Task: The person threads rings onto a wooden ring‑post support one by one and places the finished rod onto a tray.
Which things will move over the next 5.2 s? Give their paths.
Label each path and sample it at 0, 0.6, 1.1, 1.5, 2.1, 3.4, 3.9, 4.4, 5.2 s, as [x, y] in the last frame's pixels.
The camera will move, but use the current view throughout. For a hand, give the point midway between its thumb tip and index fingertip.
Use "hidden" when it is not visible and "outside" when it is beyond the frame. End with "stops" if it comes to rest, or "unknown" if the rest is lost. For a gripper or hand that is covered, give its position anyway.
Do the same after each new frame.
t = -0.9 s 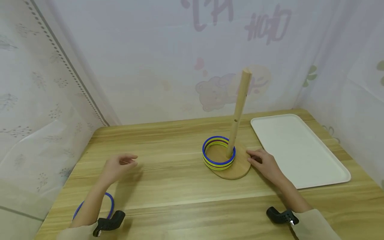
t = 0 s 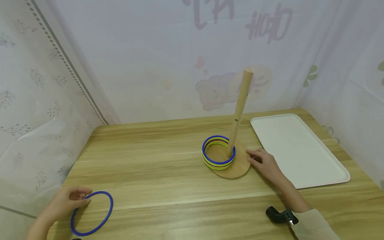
blue plastic ring: [92, 213] [94, 211] [103, 196] [122, 164] [160, 123] [228, 90] [223, 117] [221, 138] [220, 148]
left hand: [83, 199] [83, 199] [87, 184] [105, 155] [143, 114] [207, 79] [204, 109] [204, 132] [204, 143]

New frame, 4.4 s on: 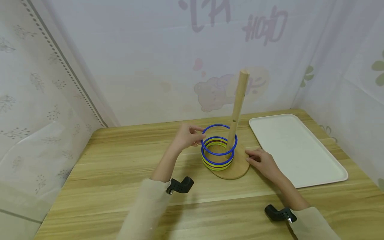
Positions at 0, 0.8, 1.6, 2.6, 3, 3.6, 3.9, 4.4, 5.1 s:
blue plastic ring: [219, 139] [219, 149] [218, 150] [218, 150] [218, 150] [212, 142] [211, 140] [209, 140] [207, 141]
wooden ring post with stacked rings: [233, 130] [233, 130] [233, 130] [233, 130] [232, 130] [225, 117] [223, 114] [221, 112] [217, 114]
white rectangular tray: [295, 148] [295, 148] [295, 148] [295, 148] [295, 148] [295, 148] [295, 148] [295, 148] [280, 150]
left hand: [202, 134] [202, 144] [201, 141] [236, 121] [236, 121] [228, 107] [226, 105] [223, 104] [218, 106]
right hand: [243, 156] [243, 156] [243, 156] [243, 156] [243, 156] [279, 136] [305, 136] [318, 145] [301, 149]

